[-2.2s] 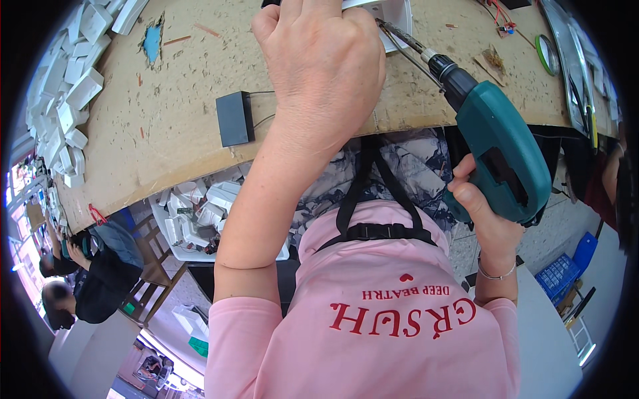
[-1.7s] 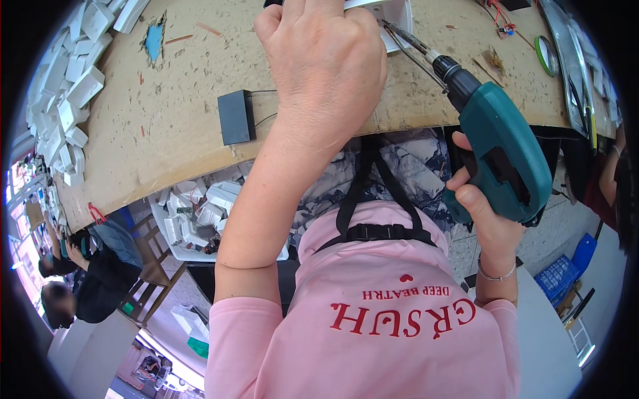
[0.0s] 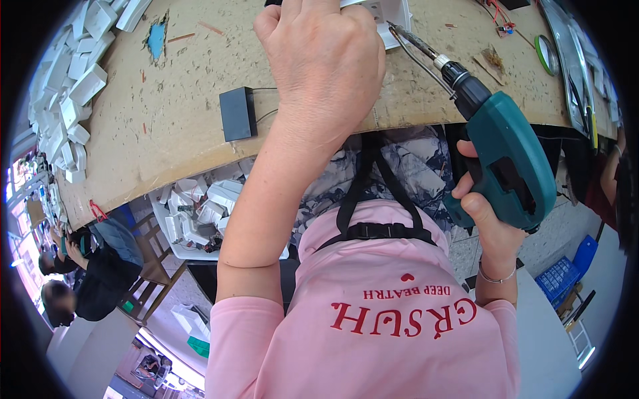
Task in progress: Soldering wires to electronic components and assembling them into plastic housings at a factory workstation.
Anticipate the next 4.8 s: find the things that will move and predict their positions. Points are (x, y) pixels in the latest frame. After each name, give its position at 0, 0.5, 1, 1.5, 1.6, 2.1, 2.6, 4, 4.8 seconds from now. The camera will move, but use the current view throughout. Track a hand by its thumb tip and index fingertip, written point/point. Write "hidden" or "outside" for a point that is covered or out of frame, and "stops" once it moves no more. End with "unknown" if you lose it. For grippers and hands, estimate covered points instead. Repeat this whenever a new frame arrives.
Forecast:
teal soldering gun: (502, 153) (514, 161) (526, 144) (516, 130) (536, 120) (515, 71) (511, 56) (563, 190) (563, 184)
white plastic housing: (383, 16) (370, 15) (352, 27) (349, 24) (356, 13) stops
black battery box with wired circuit board: (238, 114) (235, 107) (239, 111) (230, 115) (233, 105) (237, 112) (240, 109) (252, 104) (253, 103)
left hand: (367, 26)/(360, 22) (361, 23)/(359, 22) (393, 72)/(399, 56) (388, 87)/(400, 58) (399, 77)/(399, 42) (406, 100)/(387, 43) (400, 96)/(400, 77) (369, 41)/(371, 33) (360, 31)/(361, 25)
right hand: (460, 195)/(480, 138) (467, 203)/(482, 147) (480, 177)/(501, 125) (454, 153)/(481, 104) (464, 139)/(498, 88) (439, 104)/(472, 43) (445, 89)/(464, 37) (536, 212)/(555, 174) (538, 209)/(554, 171)

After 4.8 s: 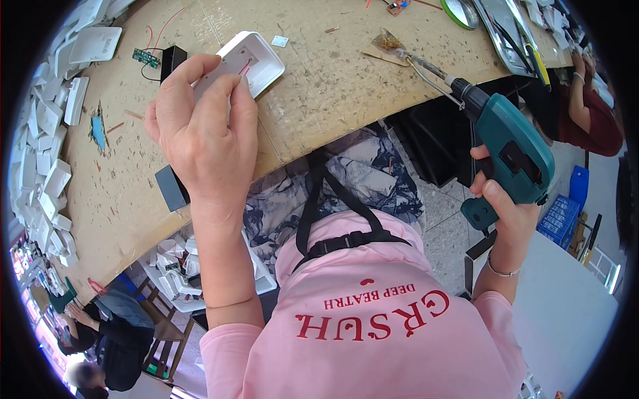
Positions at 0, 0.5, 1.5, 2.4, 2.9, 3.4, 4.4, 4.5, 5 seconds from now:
teal soldering gun: (510, 146) (516, 157) (428, 125) (421, 119) (415, 124) (417, 127) (445, 152) (459, 155) (498, 134)
white plastic housing: (242, 68) (243, 68) (256, 62) (258, 60) (259, 59) (256, 60) (252, 62) (250, 64) (218, 79)
right hand: (485, 183)/(498, 135) (492, 201)/(501, 141) (395, 183)/(389, 132) (384, 177)/(393, 122) (379, 178)/(388, 121) (378, 180)/(388, 129) (403, 207)/(404, 148) (410, 210)/(411, 144) (462, 187)/(447, 118)

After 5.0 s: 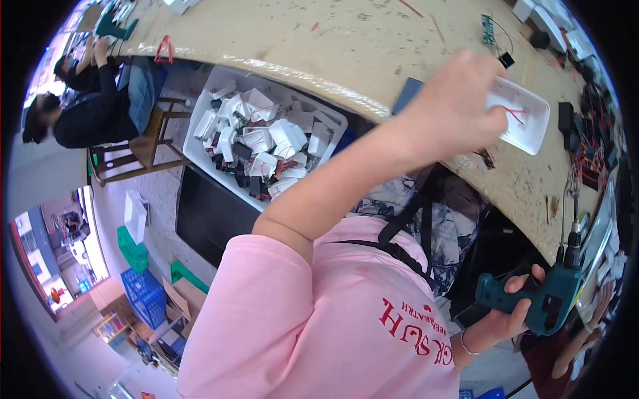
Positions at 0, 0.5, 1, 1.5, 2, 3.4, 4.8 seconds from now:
teal soldering gun: (554, 294) (548, 285) (547, 281) (548, 279) (548, 284) (552, 284) (559, 208)
white plastic housing: (512, 113) (227, 120) hidden hidden hidden hidden hidden
white plastic housing: hidden hidden outside outside (477, 3) (537, 148) (537, 148)
black battery box with wired circuit board: (408, 96) (223, 154) hidden hidden hidden hidden hidden
black battery box with wired circuit board: (504, 61) (504, 61) (504, 61) (504, 61) (504, 61) (481, 58) (440, 104)
left hand: (489, 111)/(487, 82) (222, 127)/(227, 112) outside outside outside (495, 5)/(488, 2) (517, 171)/(522, 165)
right hand: (521, 301)/(541, 265) (521, 296)/(544, 261) (521, 293)/(541, 258) (526, 287)/(543, 258) (527, 292)/(541, 261) (531, 293)/(545, 261) (552, 211)/(557, 184)

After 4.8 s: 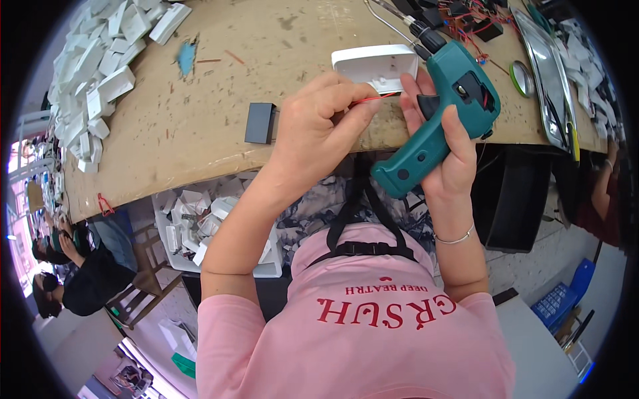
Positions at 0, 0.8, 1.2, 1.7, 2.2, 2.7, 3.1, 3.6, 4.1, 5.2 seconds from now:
teal soldering gun: (460, 92) (494, 107) (506, 189) (485, 180) (483, 169) (482, 162) stops
white plastic housing: (375, 68) (375, 68) (389, 67) (389, 65) stops
black battery box with wired circuit board: (261, 123) (275, 124) stops
left hand: (371, 106)/(372, 96) (382, 97)/(386, 89) (387, 71)/(387, 64) (380, 67)/(378, 66) (391, 61)/(386, 62) unknown
right hand: (448, 103)/(443, 71) (483, 129)/(470, 87) (475, 224)/(481, 169) (446, 211)/(459, 168) (444, 198)/(454, 170) (442, 194)/(456, 164) (443, 197)/(458, 169) (444, 199)/(463, 158) (444, 197)/(460, 161) (442, 195)/(457, 163)

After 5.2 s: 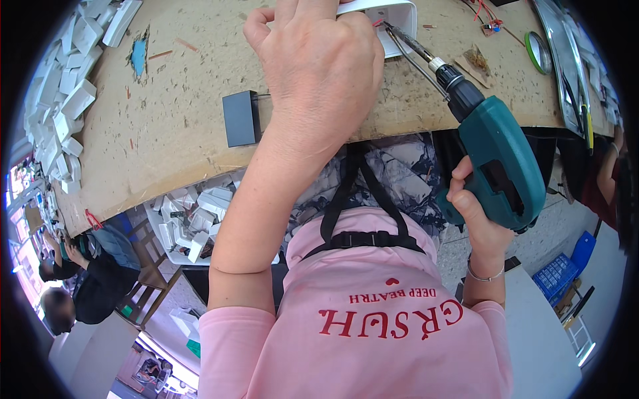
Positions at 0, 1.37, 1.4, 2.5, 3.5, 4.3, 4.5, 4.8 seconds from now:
teal soldering gun: (499, 157) (500, 153) (499, 154) (510, 172) (512, 106) (553, 173) (532, 184) (511, 171)
white plastic housing: (382, 26) (382, 25) (380, 25) (383, 26) (358, 20) (374, 25) stops
black battery box with wired circuit board: (241, 119) (242, 117) (240, 118) (242, 117) (244, 117) (257, 115) stops
left hand: (391, 19)/(383, 21) (371, 25)/(363, 26) (375, 22)/(367, 23) (369, 29)/(363, 32) (408, 93)/(413, 86) (375, 35)/(376, 29) (370, 31)/(371, 28) (372, 28)/(370, 23)
right hand: (451, 192)/(468, 152) (451, 191)/(474, 142) (451, 192)/(473, 142) (460, 207)/(481, 152) (521, 153)/(466, 71) (529, 221)/(521, 136) (497, 229)/(501, 154) (464, 204)/(476, 155)

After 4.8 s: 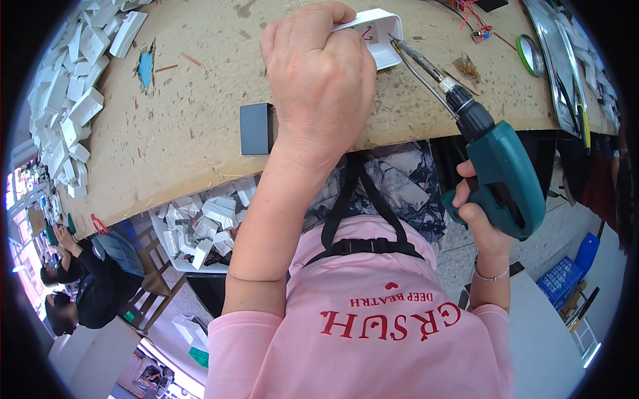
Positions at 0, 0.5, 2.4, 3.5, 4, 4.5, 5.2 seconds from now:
teal soldering gun: (502, 175) (495, 159) (490, 154) (493, 162) (517, 181) (565, 176) (541, 173)
white plastic housing: (367, 39) (370, 40) (373, 40) (373, 39) (376, 36) (258, 38) (183, 238)
black battery box with wired circuit board: (257, 129) (256, 129) (256, 129) (256, 129) (261, 123) (283, 132) hidden
left hand: (362, 43)/(360, 38) (373, 31)/(371, 29) (369, 30)/(365, 30) (361, 32)/(362, 31) (376, 31)/(377, 22) (237, 83)/(236, 63) (167, 239)/(164, 235)
right hand: (456, 209)/(467, 161) (447, 196)/(457, 163) (445, 190)/(459, 150) (446, 197)/(461, 148) (462, 219)/(481, 155) (540, 216)/(530, 149) (521, 220)/(515, 143)

